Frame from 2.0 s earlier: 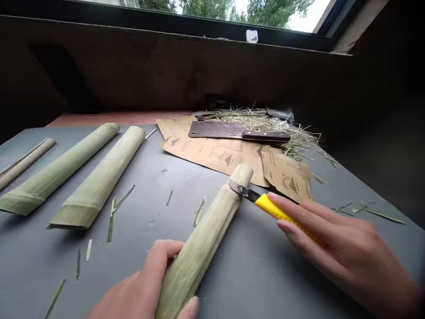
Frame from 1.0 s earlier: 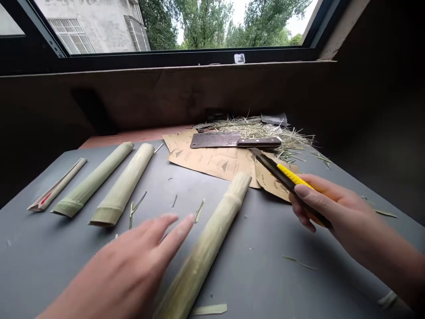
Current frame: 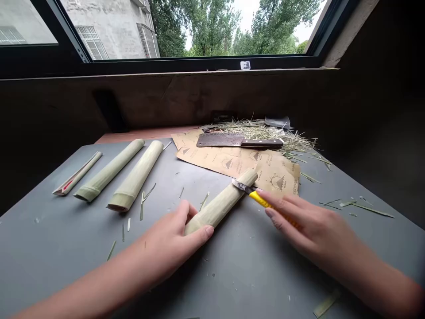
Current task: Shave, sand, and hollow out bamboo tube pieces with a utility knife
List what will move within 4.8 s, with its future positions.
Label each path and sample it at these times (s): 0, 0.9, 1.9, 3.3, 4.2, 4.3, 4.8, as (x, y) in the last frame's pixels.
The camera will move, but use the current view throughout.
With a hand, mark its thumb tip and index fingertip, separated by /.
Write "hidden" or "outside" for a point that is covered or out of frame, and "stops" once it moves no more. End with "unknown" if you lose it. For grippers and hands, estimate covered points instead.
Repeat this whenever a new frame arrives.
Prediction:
pale green bamboo tube: (216, 210) (216, 210) hidden (212, 202) stops
yellow and black utility knife: (262, 200) (249, 236) (250, 237) (244, 212) (263, 186) (247, 216) (253, 209)
right hand: (269, 220)/(251, 200) (267, 238)/(245, 214) (268, 229)/(249, 208) (263, 218)/(244, 199) (270, 201)/(257, 186) (262, 216)/(245, 201) (255, 210)/(252, 227)

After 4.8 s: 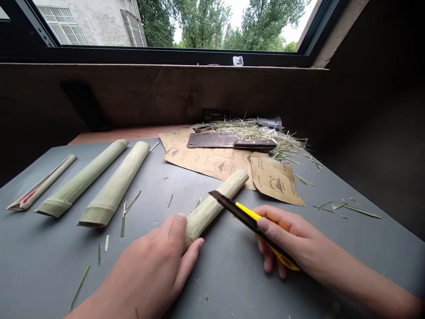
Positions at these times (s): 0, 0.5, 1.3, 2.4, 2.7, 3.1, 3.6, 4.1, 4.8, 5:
pale green bamboo tube: (207, 211) (205, 214) (198, 218) (198, 222) (198, 223) (195, 220) (193, 217) (193, 217) stops
yellow and black utility knife: (251, 222) (250, 220) (247, 219) (254, 212) (268, 195) (272, 190) (259, 195) (277, 180) (260, 206) (283, 177)
left hand: (193, 239)/(184, 246) (192, 237)/(183, 245) (191, 221)/(179, 241) (189, 221)/(180, 241) (200, 236)/(186, 238) (196, 220)/(183, 246) (191, 214)/(185, 242) (190, 214)/(185, 244) (185, 212)/(177, 240) (185, 213)/(179, 240)
right hand: (254, 224)/(250, 240) (262, 208)/(268, 224) (258, 210)/(266, 224) (263, 199)/(274, 215) (272, 191)/(275, 200) (278, 203)/(278, 208) (263, 200)/(269, 212) (267, 199)/(275, 214) (268, 205)/(276, 218) (274, 197)/(279, 211)

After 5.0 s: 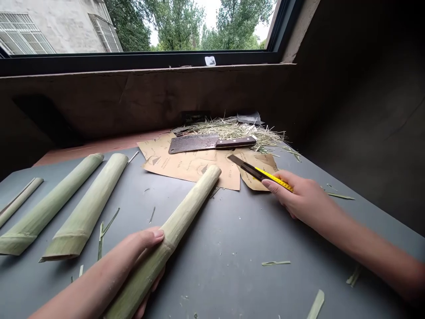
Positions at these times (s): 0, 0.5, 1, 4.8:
pale green bamboo tube: (173, 232) (174, 233) (181, 236) hidden
yellow and black utility knife: (262, 175) (240, 207) (264, 180) (244, 188)
left hand: (166, 228)/(163, 257) (165, 229)/(162, 260) (167, 252)/(158, 279) unknown
right hand: (254, 197)/(262, 209) (246, 215)/(254, 223) (266, 174)/(276, 192) (240, 198)/(258, 214)

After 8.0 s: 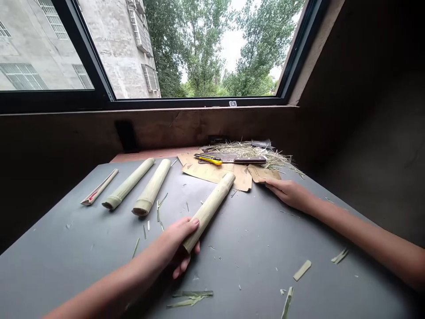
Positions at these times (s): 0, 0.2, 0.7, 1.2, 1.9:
small torn sandpaper piece: (264, 175) (234, 175) (223, 180) (213, 187) (234, 166)
left hand: (202, 218)/(196, 237) (206, 210)/(201, 229) (210, 214)/(207, 225) (210, 212)/(206, 226) (197, 202)/(208, 222)
right hand: (268, 186)/(256, 183) (242, 188)/(230, 182) (232, 193)/(217, 192) (232, 196)/(215, 189) (236, 192)/(218, 181)

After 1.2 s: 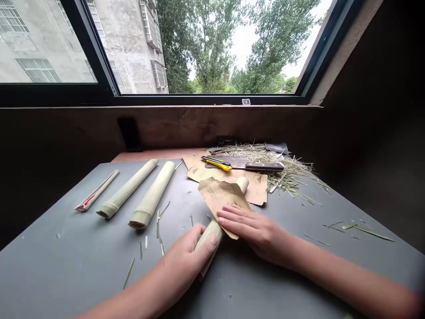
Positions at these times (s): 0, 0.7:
pale green bamboo tube: (216, 229) (216, 219)
small torn sandpaper piece: (224, 202) (252, 177)
left hand: (220, 234)/(214, 248) (204, 218)/(216, 242)
right hand: (246, 211)/(226, 204) (250, 207)/(230, 194)

